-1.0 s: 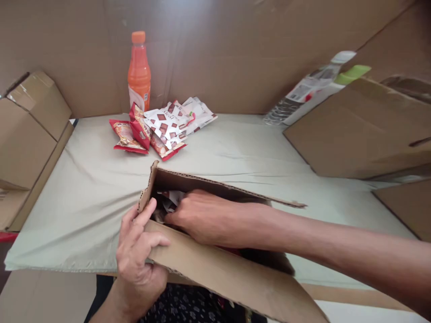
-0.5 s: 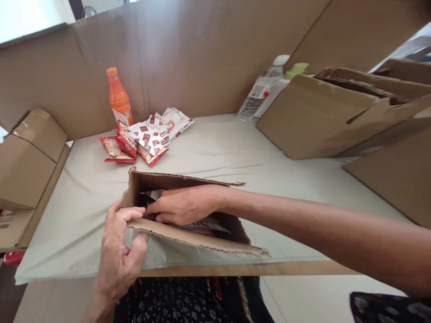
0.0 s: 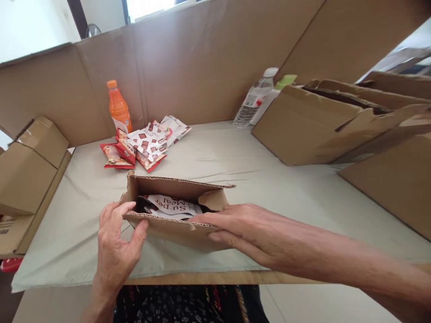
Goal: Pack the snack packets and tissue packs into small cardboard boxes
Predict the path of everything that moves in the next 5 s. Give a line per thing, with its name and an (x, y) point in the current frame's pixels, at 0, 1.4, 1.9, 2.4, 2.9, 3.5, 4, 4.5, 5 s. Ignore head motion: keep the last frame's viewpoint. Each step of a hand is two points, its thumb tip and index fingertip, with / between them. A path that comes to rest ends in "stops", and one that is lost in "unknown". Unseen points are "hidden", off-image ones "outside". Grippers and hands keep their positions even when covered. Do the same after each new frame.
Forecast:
small taped cardboard box: (178, 215) (176, 215) (178, 214) (179, 215) (181, 234) (184, 231) (182, 221) (187, 219) (173, 215)
left hand: (139, 217)/(134, 203) (137, 215)/(137, 201) (141, 214)/(147, 208) (129, 209)/(125, 195) (132, 216)/(130, 196) (137, 232)/(145, 213) (137, 209)/(134, 189) (140, 204)/(152, 192) (145, 248)/(146, 220)

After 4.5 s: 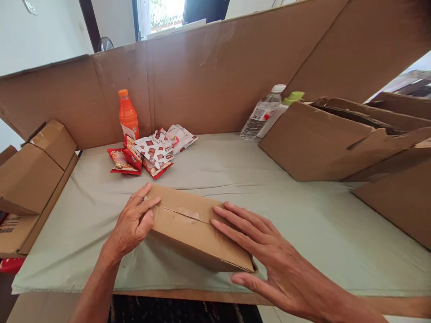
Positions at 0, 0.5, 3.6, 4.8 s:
small taped cardboard box: (195, 229) (181, 225) (75, 162) (72, 159)
left hand: (147, 210)/(159, 198) (151, 256)/(153, 227) (88, 168)/(79, 164) (85, 162)/(76, 158)
right hand: (225, 270)/(209, 220) (218, 237)/(201, 207) (85, 188)/(86, 174) (90, 201)/(88, 195)

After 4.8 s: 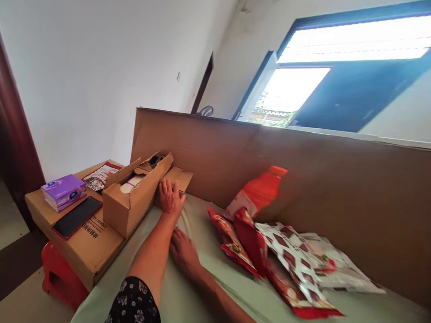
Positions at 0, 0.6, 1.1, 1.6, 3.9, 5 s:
small taped cardboard box: (175, 184) (195, 179) stops
red snack packet: (251, 238) (251, 238) (251, 238) (251, 238) (337, 268) hidden
left hand: (184, 194)/(177, 184) (197, 240)/(190, 218) unknown
right hand: (168, 242)/(164, 231) outside unknown

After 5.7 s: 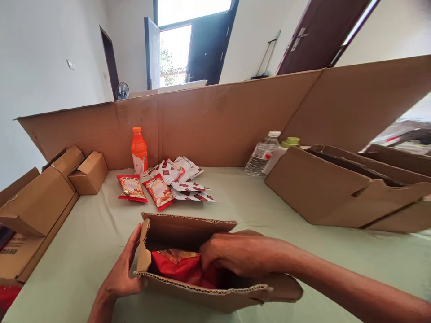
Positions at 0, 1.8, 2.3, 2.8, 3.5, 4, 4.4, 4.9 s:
small cardboard box with notched flaps: (209, 267) hidden hidden hidden (194, 264) (196, 268) (196, 268) (200, 268)
red snack packet: (185, 267) (212, 286) (212, 286) (212, 286) (212, 286) (212, 286) hidden hidden
white packet with brown squares: (189, 188) (208, 233) (187, 240) (171, 245) (191, 249) (191, 249) (191, 249) hidden
right hand: (224, 265)/(209, 282) (228, 223)/(233, 235) unknown

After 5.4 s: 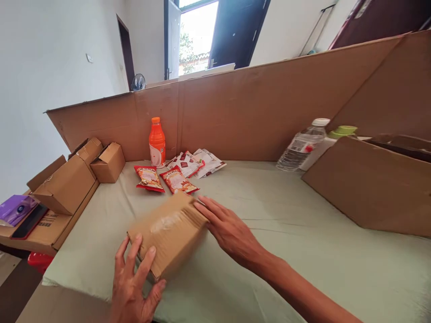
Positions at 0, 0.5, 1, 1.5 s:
small cardboard box with notched flaps: (168, 233) (103, 207) (93, 189) (93, 189)
left hand: (155, 273)/(155, 248) (104, 225)/(98, 214) (91, 204)/(85, 196) (121, 222)/(115, 208)
right hand: (206, 221)/(191, 204) (125, 204)/(123, 189) (111, 223)/(109, 213) (147, 183)/(138, 177)

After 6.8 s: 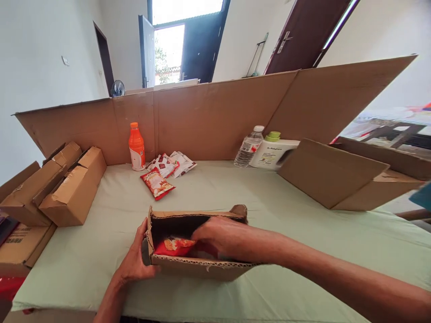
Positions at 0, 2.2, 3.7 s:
red snack packet: (176, 247) (204, 253) hidden
red snack packet: (157, 184) (189, 173) (198, 235)
right hand: (208, 242)/(201, 254) (192, 178)/(194, 175) (220, 227)/(205, 222)

